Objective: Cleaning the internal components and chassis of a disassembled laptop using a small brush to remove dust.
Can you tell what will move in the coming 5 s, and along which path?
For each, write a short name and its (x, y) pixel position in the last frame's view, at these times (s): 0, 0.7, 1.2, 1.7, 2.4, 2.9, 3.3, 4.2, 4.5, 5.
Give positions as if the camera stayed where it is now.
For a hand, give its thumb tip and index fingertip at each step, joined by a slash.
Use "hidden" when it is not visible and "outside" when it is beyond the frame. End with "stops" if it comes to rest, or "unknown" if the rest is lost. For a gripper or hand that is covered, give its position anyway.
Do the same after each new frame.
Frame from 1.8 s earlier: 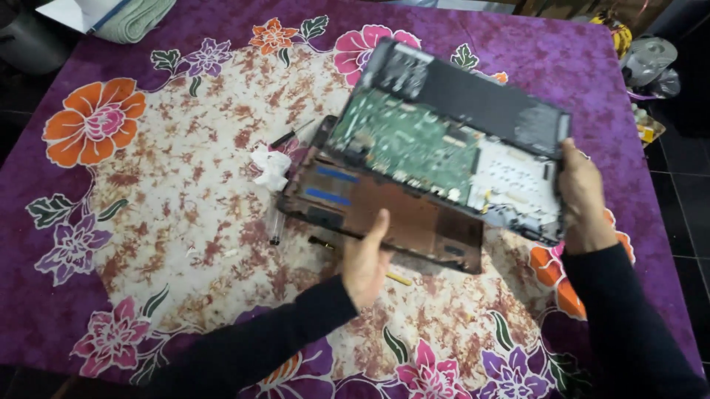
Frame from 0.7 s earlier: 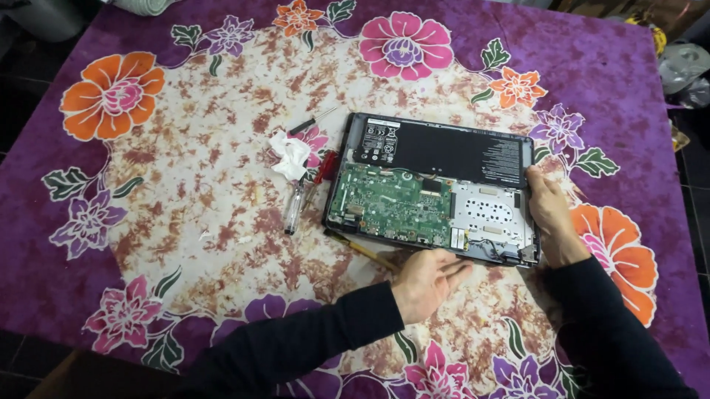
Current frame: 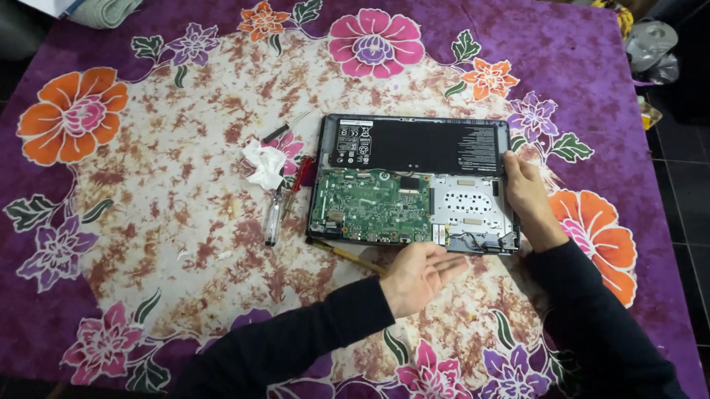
small wooden-handled brush: (353, 257) (353, 257) (353, 257) (353, 257) (353, 255) (358, 256) (367, 262) (335, 122) (333, 115) (337, 120)
crumpled white tissue: (264, 165) (264, 165) (264, 165) (264, 165) (247, 169) stops
red-handled screwdriver: (301, 176) (301, 176) (301, 176) (301, 176) (281, 166) (278, 166) (277, 162) (272, 166) stops
left hand: (443, 250)/(452, 251) (437, 261)/(448, 257) (431, 263)/(440, 252) (349, 242)/(369, 233) (289, 207)/(304, 182) (283, 211)/(303, 186) (284, 202)/(297, 178) (319, 212)/(302, 173) stops
right hand: (500, 146)/(485, 163) (499, 155)/(496, 175) (494, 157)/(495, 174) (494, 157)/(499, 169) (379, 287)/(377, 268) (390, 274)/(394, 266) (402, 277)/(403, 270) (348, 113)/(346, 116) (355, 116)/(352, 120) (353, 122)/(346, 121)

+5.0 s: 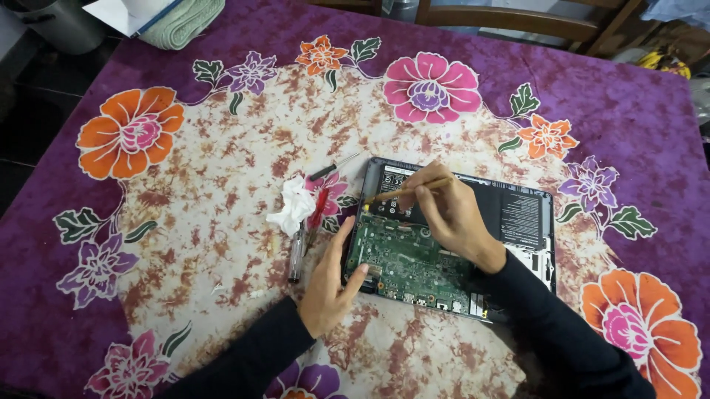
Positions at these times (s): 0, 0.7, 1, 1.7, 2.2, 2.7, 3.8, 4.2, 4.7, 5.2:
small wooden-handled brush: (406, 191) (419, 202) (417, 197) (412, 200) (417, 198) (413, 201) (411, 207) (411, 197) (404, 166) (409, 172)
right hand: (418, 189)/(410, 185) (408, 201)/(405, 201) (408, 197)/(402, 191) (407, 198)/(404, 199) (410, 195)/(402, 191) (406, 197)/(401, 201) (402, 202)/(402, 205) (402, 192)/(398, 194) (403, 158)/(396, 158) (406, 165)/(399, 171)

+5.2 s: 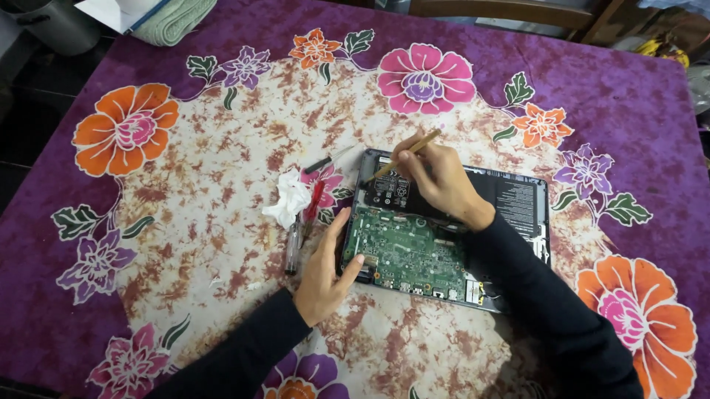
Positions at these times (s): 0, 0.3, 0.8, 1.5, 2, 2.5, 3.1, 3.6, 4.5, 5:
small wooden-handled brush: (402, 156) (401, 158) (407, 148) (404, 152) (407, 150) (408, 145) (405, 158) (411, 151) (395, 172) (352, 128)
right hand: (400, 153)/(394, 160) (402, 155)/(398, 163) (404, 147)/(400, 154) (402, 153)/(400, 160) (406, 149)/(404, 156) (409, 147)/(404, 155) (405, 153)/(396, 162) (408, 146)/(398, 154) (385, 174)/(386, 181) (343, 133)/(354, 134)

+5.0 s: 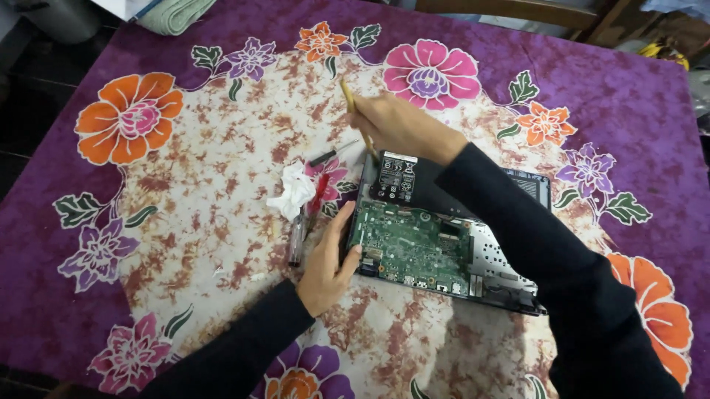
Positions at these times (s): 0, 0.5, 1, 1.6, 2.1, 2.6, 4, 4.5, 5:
small wooden-handled brush: (359, 120) (346, 127) (349, 130) (391, 117) (415, 123) (413, 127) (455, 126) (463, 130) (487, 134)
right hand: (350, 124)/(361, 126) (334, 129)/(341, 130) (338, 134)/(347, 135) (381, 117)/(390, 120) (403, 125)/(411, 128) (407, 131)/(407, 128) (447, 122)/(454, 128) (456, 128)/(465, 131) (480, 131)/(485, 135)

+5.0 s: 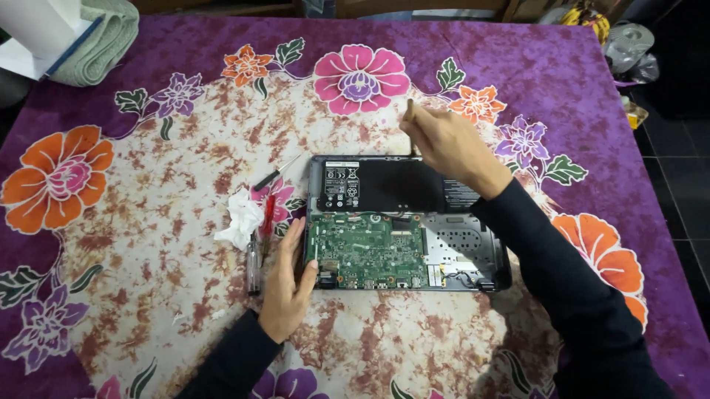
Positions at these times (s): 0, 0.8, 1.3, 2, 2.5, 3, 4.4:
small wooden-handled brush: (412, 129) (462, 126) (486, 121) (503, 117) (503, 121) (536, 154) (529, 185)
right hand: (404, 127)/(411, 130) (459, 121)/(465, 127) (483, 113)/(485, 124) (497, 110)/(503, 128) (498, 110)/(502, 125) (545, 134)/(533, 155) (528, 183)/(524, 185)

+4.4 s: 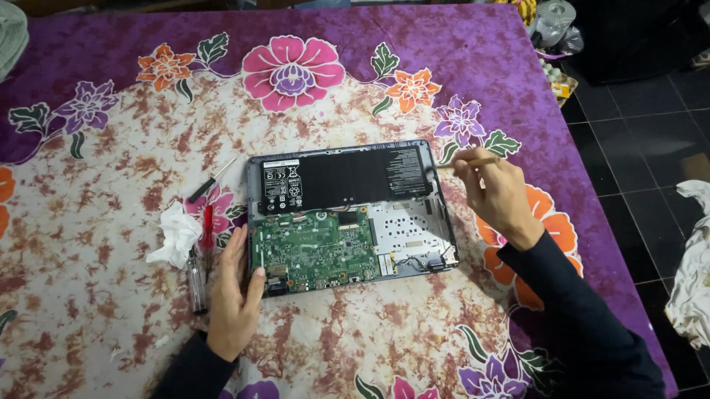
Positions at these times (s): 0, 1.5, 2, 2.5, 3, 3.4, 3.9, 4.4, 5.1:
small wooden-handled brush: (464, 164) (461, 165) (450, 143) (444, 143) (440, 137) (420, 144) (415, 142) (402, 150) (395, 147)
right hand: (462, 162)/(460, 165) (454, 164)/(455, 162) (446, 144)/(447, 142) (441, 142)/(436, 144) (432, 137)/(433, 136) (418, 148)/(416, 144) (415, 146)/(415, 144) (400, 153)/(399, 150) (397, 156)/(392, 148)

